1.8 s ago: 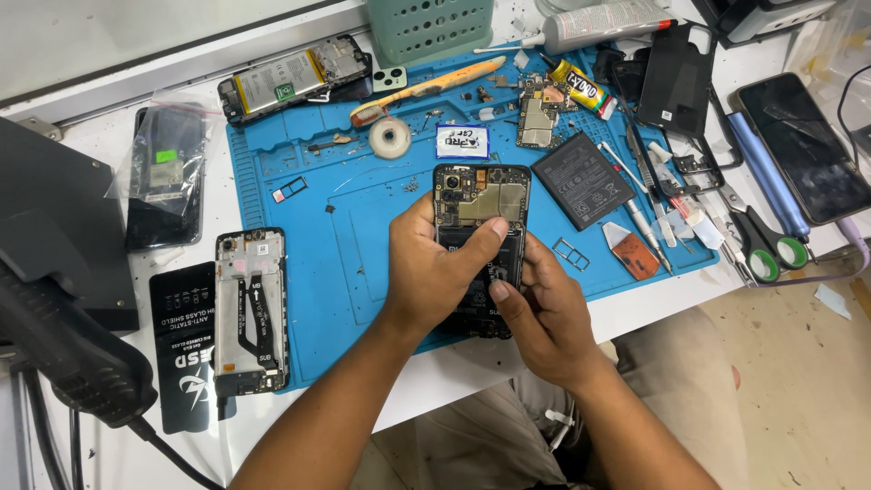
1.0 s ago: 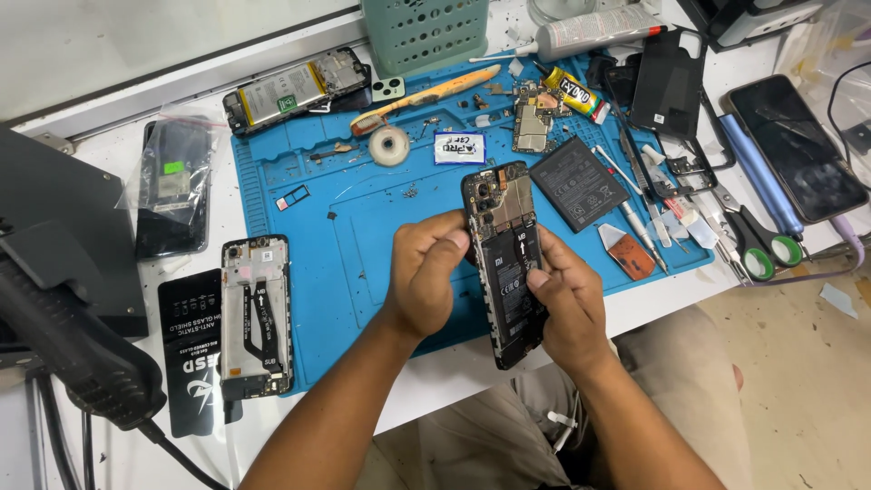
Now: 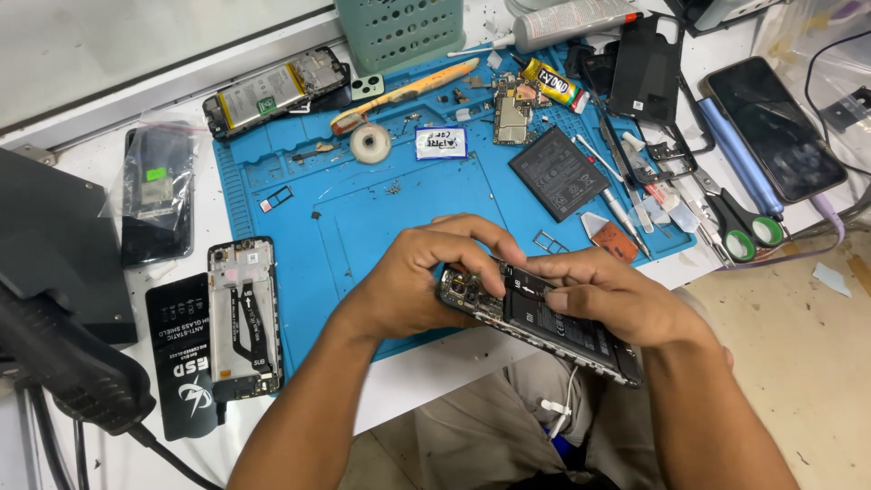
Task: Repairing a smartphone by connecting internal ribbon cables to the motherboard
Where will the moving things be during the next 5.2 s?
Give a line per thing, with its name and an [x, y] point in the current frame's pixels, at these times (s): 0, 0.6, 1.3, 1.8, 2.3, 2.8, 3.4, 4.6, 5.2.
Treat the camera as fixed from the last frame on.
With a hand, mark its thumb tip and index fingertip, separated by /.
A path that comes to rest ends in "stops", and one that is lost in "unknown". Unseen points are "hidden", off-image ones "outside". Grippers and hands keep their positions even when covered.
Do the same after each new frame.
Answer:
smartphone with exposed motherboard: [539, 320] [545, 330] [545, 318] [524, 288] [515, 280] [513, 280] [513, 278] [512, 281] [503, 292]
left hand: [510, 324]/[503, 292] [516, 328]/[510, 299] [511, 307]/[502, 276] [492, 286]/[477, 261] [487, 276]/[475, 255] [485, 275]/[474, 252] [485, 271]/[471, 249] [486, 276]/[475, 254] [479, 293]/[466, 264]
right hand: [544, 293]/[492, 258] [558, 313]/[501, 284] [556, 306]/[501, 287] [533, 274]/[490, 224] [525, 269]/[485, 229] [521, 266]/[483, 236] [519, 261]/[483, 234] [520, 268]/[479, 231] [517, 354]/[484, 255]

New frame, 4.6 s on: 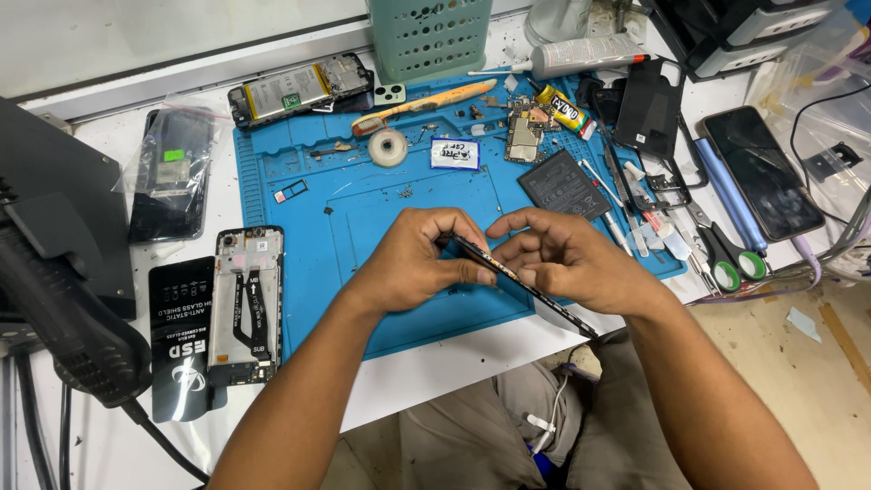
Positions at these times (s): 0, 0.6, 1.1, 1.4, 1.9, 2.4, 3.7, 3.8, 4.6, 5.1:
smartphone with exposed motherboard: [519, 286] [510, 295] [502, 263] [483, 216] [472, 218] [471, 222] [477, 222] [477, 223] [466, 224] [469, 221]
left hand: [495, 278]/[486, 258] [488, 293]/[478, 265] [496, 267]/[478, 169] [499, 249]/[515, 202] [482, 252]/[505, 209] [459, 258]/[488, 211] [455, 262]/[483, 240] [457, 261]/[488, 231] [445, 245]/[463, 228] [453, 250]/[474, 232]
right hand: [527, 275]/[489, 237] [521, 354]/[492, 260] [493, 320]/[506, 238] [473, 256]/[526, 189] [454, 276]/[520, 191] [457, 325]/[534, 214] [462, 318]/[540, 215] [462, 317]/[541, 215] [452, 323]/[516, 218] [456, 316]/[520, 217]

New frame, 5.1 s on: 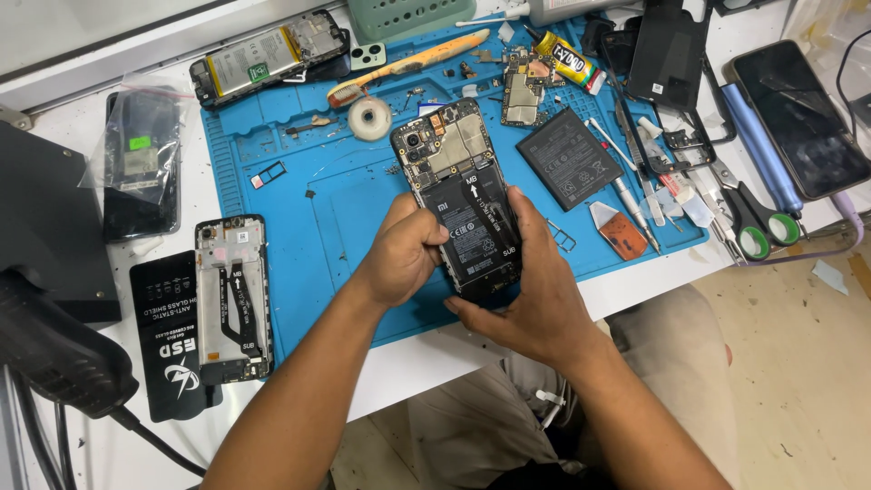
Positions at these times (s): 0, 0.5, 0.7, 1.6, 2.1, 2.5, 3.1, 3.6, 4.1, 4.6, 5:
smartphone with exposed motherboard: [460, 200] [463, 205] [463, 203] [457, 209] [452, 208] [457, 202] [457, 204] [479, 194] [469, 201] stops
loose black phone battery: [569, 158] [569, 158] [569, 158] [556, 163] [566, 156] [625, 135] [193, 321] [210, 319] [203, 320] [221, 300] [244, 277]
silver phone frame with ribbon cables: [233, 299] [233, 299] [233, 299] [233, 299] [233, 299] [233, 299] [233, 299] [233, 299] [233, 299] [229, 281] [242, 266]
left hand: [445, 232]/[467, 212] [448, 231]/[456, 225] [451, 230]/[469, 216] [445, 219]/[433, 230] [442, 219]/[440, 227] [451, 209]/[433, 218] [452, 213]/[429, 226] [474, 203]/[484, 210] [467, 210]/[472, 222] [451, 212]/[454, 207] [456, 207]/[466, 200]
right hand: [452, 304]/[517, 193] [455, 302]/[518, 193] [456, 303]/[519, 193] [557, 196]/[608, 129] [569, 167]/[592, 157] [685, 193]/[650, 194] [207, 336]/[194, 255] [232, 335]/[221, 300] [219, 345]/[226, 302] [217, 336]/[227, 291] [166, 379]/[221, 252]

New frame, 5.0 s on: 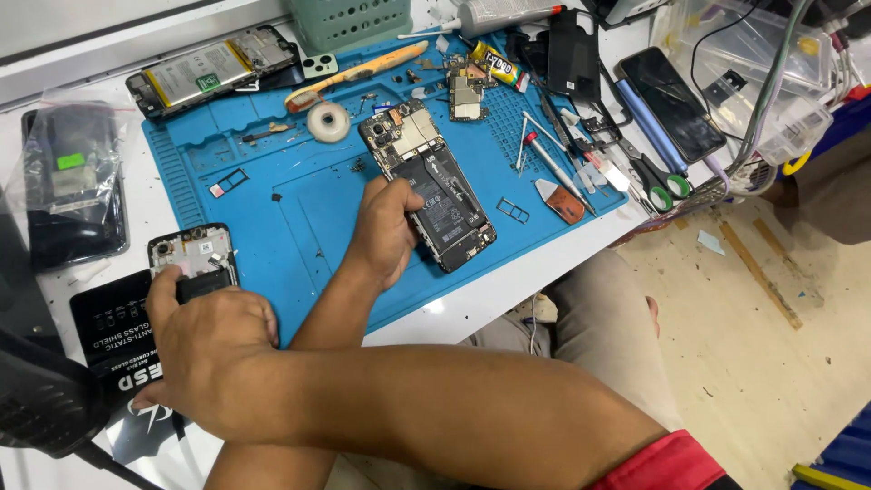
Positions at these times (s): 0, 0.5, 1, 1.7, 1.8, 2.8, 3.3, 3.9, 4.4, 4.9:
smartphone with exposed motherboard: [427, 186] [427, 186] [429, 187] [419, 186] [416, 185] [439, 188] [459, 198] [459, 200] [469, 203] [541, 190]
loose black phone battery: [204, 293] [204, 288] [203, 282] [196, 321] stops
silver phone frame with ribbon cables: [199, 283] [195, 274] [192, 267] [195, 316] stops
left hand: [417, 195]/[425, 188] [415, 197]/[424, 191] [417, 200]/[426, 199] [402, 200]/[389, 200] [403, 198]/[399, 191] [441, 221]/[444, 216] [472, 223]/[460, 234] [470, 223]/[476, 223] [473, 232]/[474, 235] [445, 187]/[482, 187]
right hand: [128, 411]/[174, 270] [152, 401]/[176, 273] [161, 369]/[184, 265] [177, 391]/[204, 325] [263, 358]/[267, 312] [438, 250]/[449, 134] [456, 258]/[468, 144] [448, 265]/[477, 147] [454, 276]/[485, 153] [592, 250]/[529, 167]

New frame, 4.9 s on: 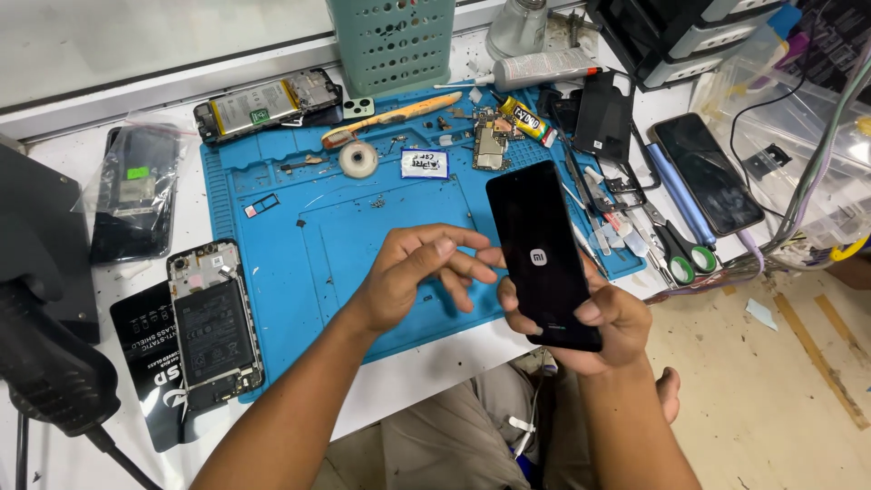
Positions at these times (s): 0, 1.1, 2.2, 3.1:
smartphone with exposed motherboard: [543, 257] [469, 252] [443, 264] [446, 251]
left hand: [450, 243]/[490, 244] [470, 245]/[490, 229] [429, 240]/[438, 243] [437, 209]/[448, 204]
right hand: [589, 325]/[533, 234] [495, 263]/[437, 230] [447, 321]/[451, 276] [469, 284]/[453, 245]

